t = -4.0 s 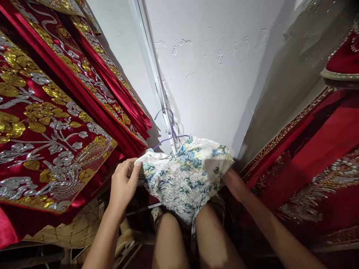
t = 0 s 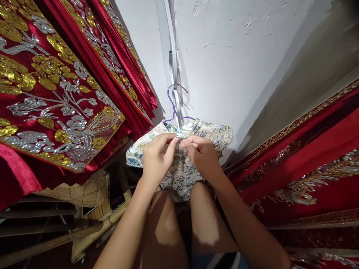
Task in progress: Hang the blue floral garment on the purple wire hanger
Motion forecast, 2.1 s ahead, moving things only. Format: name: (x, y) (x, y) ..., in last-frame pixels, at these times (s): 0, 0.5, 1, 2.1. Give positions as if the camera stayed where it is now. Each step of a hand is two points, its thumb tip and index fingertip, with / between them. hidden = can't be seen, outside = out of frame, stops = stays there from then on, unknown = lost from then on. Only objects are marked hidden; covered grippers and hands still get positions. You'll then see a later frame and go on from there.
blue floral garment: (179, 157) (179, 159) (194, 180) (165, 174)
right hand: (183, 142)/(181, 151) (185, 175)/(187, 183) (204, 166)/(194, 176) (195, 150)/(197, 153)

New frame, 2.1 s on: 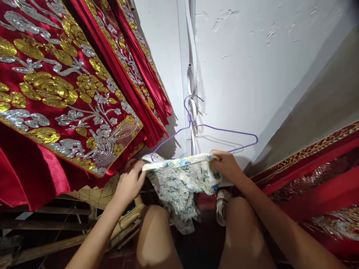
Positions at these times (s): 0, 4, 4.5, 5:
blue floral garment: (178, 183) hidden (191, 196) hidden
purple wire hanger: (196, 139) hidden (208, 162) hidden
right hand: (211, 160)/(213, 164) (197, 199)/(193, 186) (271, 169)/(262, 178) unknown

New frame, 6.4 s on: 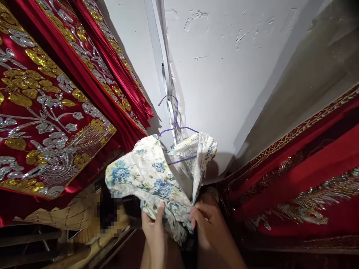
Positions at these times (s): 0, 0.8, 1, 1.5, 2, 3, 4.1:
blue floral garment: (164, 183) (175, 172) (174, 173) (178, 170) (181, 170) (179, 229) (168, 181)
left hand: (160, 205)/(145, 201) (180, 208)/(186, 211) (182, 210)/(186, 212) (176, 156)/(181, 154) (134, 176)/(132, 179) (169, 194)/(174, 177) (132, 171)/(128, 175)
right hand: (192, 210)/(194, 227) (178, 160)/(179, 170) (180, 147)/(180, 157) (179, 156)/(181, 169) (186, 185)/(190, 198) (173, 196)/(173, 208) (198, 162)/(195, 163)

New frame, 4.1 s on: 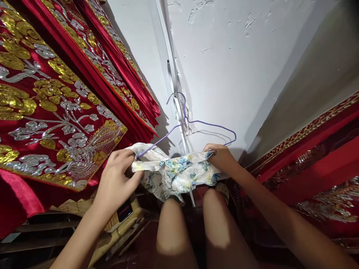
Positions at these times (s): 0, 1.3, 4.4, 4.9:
blue floral garment: (178, 176) (199, 172) (173, 183) (179, 167)
purple wire hanger: (186, 136) (185, 131) (175, 137) (175, 137)
left hand: (144, 166)/(141, 170) (152, 146)/(153, 150) (156, 209)/(141, 205) (192, 204)/(195, 212)
right hand: (206, 157)/(204, 158) (258, 135)/(238, 146) (198, 210)/(205, 225) (191, 182)/(190, 191)

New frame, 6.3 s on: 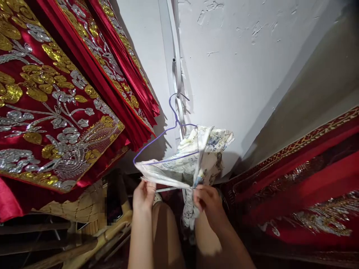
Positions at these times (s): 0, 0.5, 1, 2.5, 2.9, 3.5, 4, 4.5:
blue floral garment: (191, 164) (201, 207) (192, 206) (201, 180) (192, 181) (164, 212) (159, 222) (171, 169)
purple wire hanger: (177, 140) (177, 140) (177, 140) (177, 130) (176, 131) (128, 185) (142, 192) (191, 130)
left hand: (146, 180)/(144, 175) (192, 186)/(196, 190) (179, 217)/(177, 211) (145, 138)/(146, 142) (145, 146)/(143, 145) (138, 150)/(135, 157) (175, 163)/(168, 175) (156, 183)/(157, 176)

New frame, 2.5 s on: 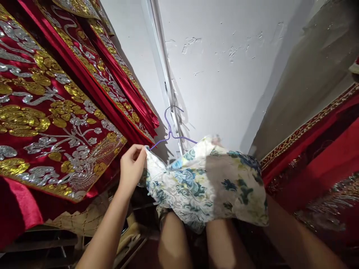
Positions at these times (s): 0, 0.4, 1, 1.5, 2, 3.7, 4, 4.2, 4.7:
blue floral garment: (199, 185) (190, 186) (165, 217) (160, 227) (170, 176) (179, 180) (182, 176) (181, 176) (180, 167)
purple wire hanger: (173, 140) (172, 141) (131, 192) (144, 199) (187, 139) (183, 145) stops
left hand: (145, 149)/(147, 153) (146, 156)/(144, 155) (140, 161)/(138, 167) (171, 170)/(168, 182) (158, 191)/(159, 184) (181, 219)/(174, 214) (196, 218)/(197, 221) (194, 215)/(197, 224) (183, 195)/(180, 186)

